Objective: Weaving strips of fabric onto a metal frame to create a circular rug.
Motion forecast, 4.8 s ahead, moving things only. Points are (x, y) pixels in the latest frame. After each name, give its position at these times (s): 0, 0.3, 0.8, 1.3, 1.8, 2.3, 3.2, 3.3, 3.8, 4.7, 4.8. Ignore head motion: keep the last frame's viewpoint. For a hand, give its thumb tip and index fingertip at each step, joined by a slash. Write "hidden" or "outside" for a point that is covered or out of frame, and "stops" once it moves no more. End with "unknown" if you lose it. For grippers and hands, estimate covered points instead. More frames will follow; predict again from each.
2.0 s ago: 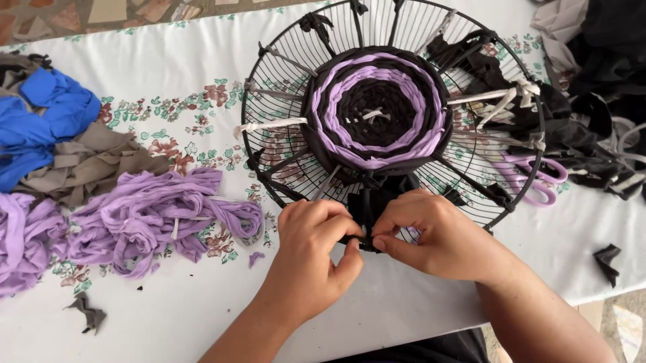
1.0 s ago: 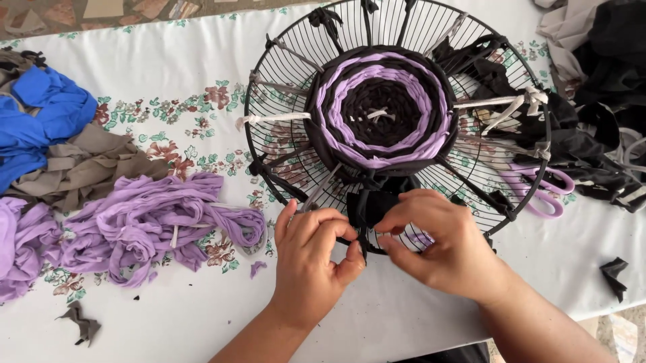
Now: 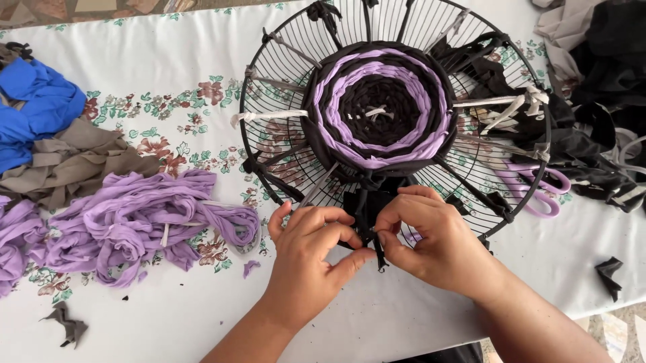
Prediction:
short black fabric strip: (369, 232) (348, 226) (377, 216) (409, 228) (381, 240) (375, 229) (371, 240) (373, 231) (374, 228) (369, 231) (367, 238)
left hand: (371, 260)/(353, 252) (354, 246)/(344, 240) (373, 267)/(372, 263) (353, 250)/(346, 246) (359, 253)/(356, 243) (365, 257)/(385, 231) (354, 248)/(378, 217) (357, 256)/(382, 230) (356, 258)/(385, 232) (359, 253)/(370, 242) (358, 255)/(368, 239)
right hand: (386, 239)/(387, 232) (386, 240)/(385, 236) (381, 218)/(386, 222) (415, 230)/(407, 241) (386, 266)/(381, 291) (371, 271)/(366, 282) (361, 277)/(363, 296) (361, 274)/(368, 289) (360, 283)/(380, 291) (392, 246)/(380, 235) (378, 265)/(384, 244)

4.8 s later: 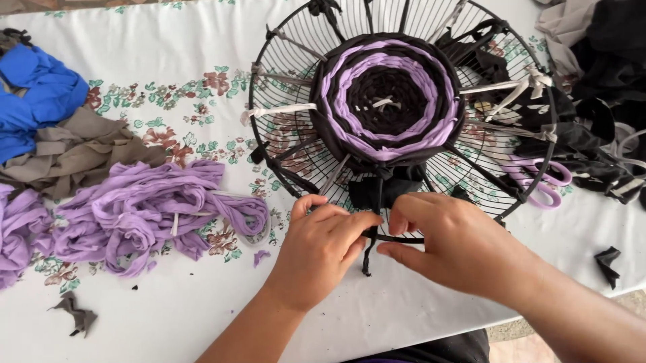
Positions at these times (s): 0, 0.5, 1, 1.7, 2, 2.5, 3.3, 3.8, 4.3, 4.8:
short black fabric strip: (374, 224) (373, 225) (369, 223) (370, 215) (370, 213) (369, 208) (356, 212) (362, 209) (367, 208) (366, 211)
left hand: (365, 241)/(375, 224) (353, 247)/(377, 213) (353, 230)/(379, 203) (362, 230)/(356, 221) (364, 231)/(354, 217) (371, 230)/(354, 194) (355, 226)/(343, 213) (359, 219)/(362, 206) (358, 220)/(351, 211) (357, 230)/(351, 231)
right hand: (385, 250)/(391, 229) (378, 245)/(390, 234) (377, 245)/(393, 233) (380, 222)/(387, 208) (379, 225)/(371, 218) (378, 228)/(387, 220) (370, 215)/(363, 202) (369, 200)/(370, 189) (385, 218)/(385, 202) (373, 235)/(377, 228)

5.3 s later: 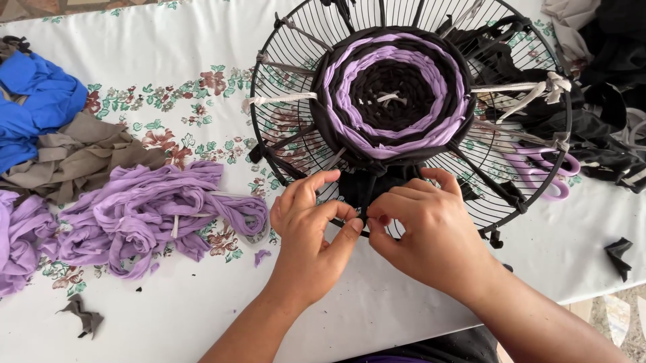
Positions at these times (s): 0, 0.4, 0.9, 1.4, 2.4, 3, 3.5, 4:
round wire frame with woven rug: (397, 100) (395, 95) (393, 98) (393, 102) (401, 103) (389, 113) (400, 121) (377, 116)
long black fabric strip: (381, 183) (381, 183) (381, 183) (381, 183) (436, 193) (391, 190) (391, 219) (381, 207)
short black fabric strip: (364, 210) (371, 210) (373, 214) (356, 200) (356, 200) hidden hidden hidden
left hand: (360, 228)/(353, 227) (365, 228)/(360, 227) (368, 221)/(361, 223) (361, 209)/(345, 202) (321, 194)/(318, 195) (396, 245)/(379, 219) (396, 273)/(372, 246) (387, 256)/(384, 241)
right hand: (380, 224)/(383, 224) (386, 222)/(387, 213) (376, 239)/(386, 242) (401, 252)/(399, 228) (467, 189)/(454, 168) (421, 213)/(421, 189) (449, 227)/(421, 209) (413, 230)/(391, 181)

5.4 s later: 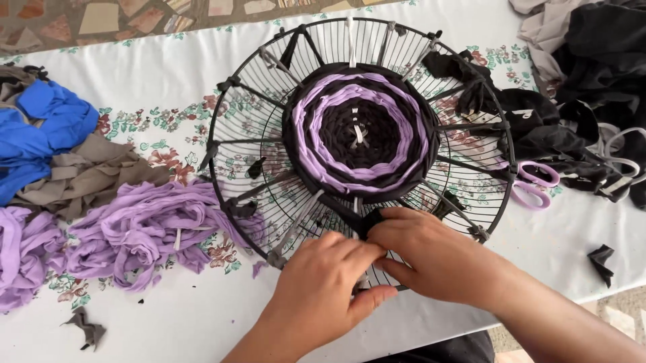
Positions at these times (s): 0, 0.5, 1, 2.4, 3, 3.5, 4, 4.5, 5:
round wire frame with woven rug: (359, 136) (354, 133) (369, 139) (390, 146) (379, 144) (376, 141) (370, 139) (371, 137) (372, 127)
long black fabric strip: (361, 220) (373, 218) (439, 187) (423, 167) (337, 249) (351, 241) (465, 214) (408, 223) (454, 223)
left hand: (393, 295)/(374, 257) (372, 277)/(376, 244) (289, 223)/(309, 201) (331, 220)/(331, 211) (330, 248)/(330, 241) (376, 275)/(341, 222) (358, 240)/(340, 247) (290, 158)/(292, 135) (289, 113)/(276, 146)
right hand: (387, 259)/(382, 245) (393, 255)/(376, 194) (463, 200)/(452, 180) (464, 172)/(468, 160) (395, 221)/(380, 204) (373, 278)/(344, 214) (502, 199)/(488, 183) (400, 231)/(401, 218) (496, 230)/(495, 223)

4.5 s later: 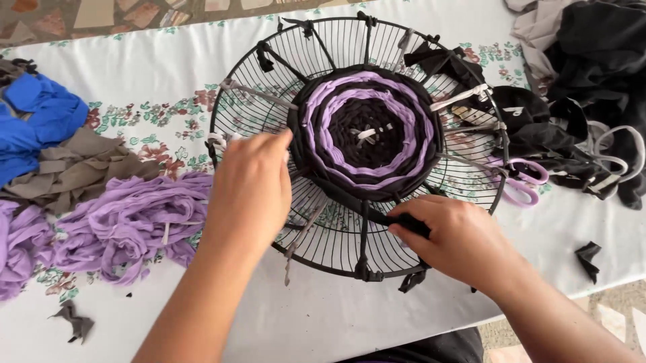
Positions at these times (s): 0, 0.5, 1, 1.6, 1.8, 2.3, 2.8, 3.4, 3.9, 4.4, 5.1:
round wire frame with woven rug: (365, 135) (368, 125) (362, 135) (368, 136) (375, 140) (368, 137) (350, 129) (359, 135) stops
long black fabric strip: (402, 222) (448, 223) (418, 207) (350, 248) (363, 246) (378, 237) (403, 193) (386, 235) (374, 240) (378, 218) (381, 215)
short grey fabric strip: hidden hidden hidden hidden hidden hidden (376, 247) (376, 247) (376, 247) (376, 247) (380, 218)
left hand: (283, 156)/(286, 133) (285, 111)/(272, 144) (331, 147)/(330, 126) (362, 256)/(350, 246) (361, 256)/(359, 236) (378, 268)/(373, 241) (284, 206)/(291, 189) (288, 193)/(284, 163) (286, 188)/(287, 167) (299, 148)/(290, 110) (365, 228)/(360, 227)
right hand: (394, 230)/(395, 216) (489, 229)/(488, 222) (434, 215)/(418, 196) (367, 258)/(360, 249) (380, 249)/(357, 229) (406, 253)/(390, 214) (414, 200)/(401, 191) (404, 229)/(378, 233) (390, 242)/(378, 232) (393, 222)/(386, 205) (371, 212)/(385, 206)

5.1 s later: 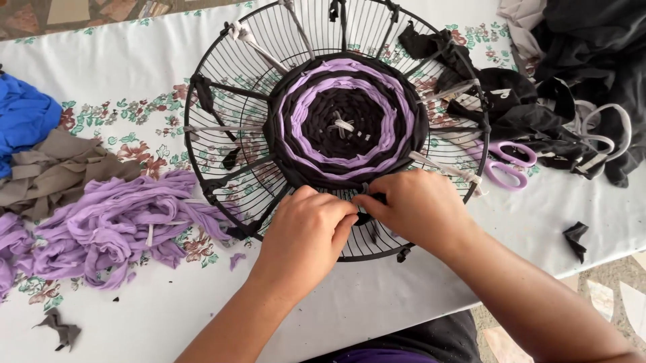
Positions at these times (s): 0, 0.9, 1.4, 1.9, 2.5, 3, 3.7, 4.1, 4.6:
round wire frame with woven rug: (342, 125) (341, 123) (343, 124) (343, 114) (345, 115) (344, 116) (359, 116) (369, 115) (366, 112)
long black fabric strip: (367, 206) (390, 186) stops
short grey fabric strip: (365, 210) (381, 223) (384, 210) (360, 202) (356, 211) (346, 214) (347, 223) (345, 214) (345, 209)
left hand: (354, 220)/(349, 218) (367, 245)/(382, 223) (382, 262)/(398, 239) (365, 243)/(370, 235) (361, 251)/(359, 212) (359, 243)/(339, 211) (338, 233)/(340, 224) (339, 234)/(342, 225) (341, 231)/(335, 228)
right hand: (361, 202)/(375, 196) (396, 276)/(386, 281) (401, 278)/(404, 276) (389, 228)/(372, 217) (375, 231)/(375, 230) (377, 242)/(372, 233) (353, 212)/(353, 206) (343, 217)/(350, 215) (356, 238)/(356, 230)

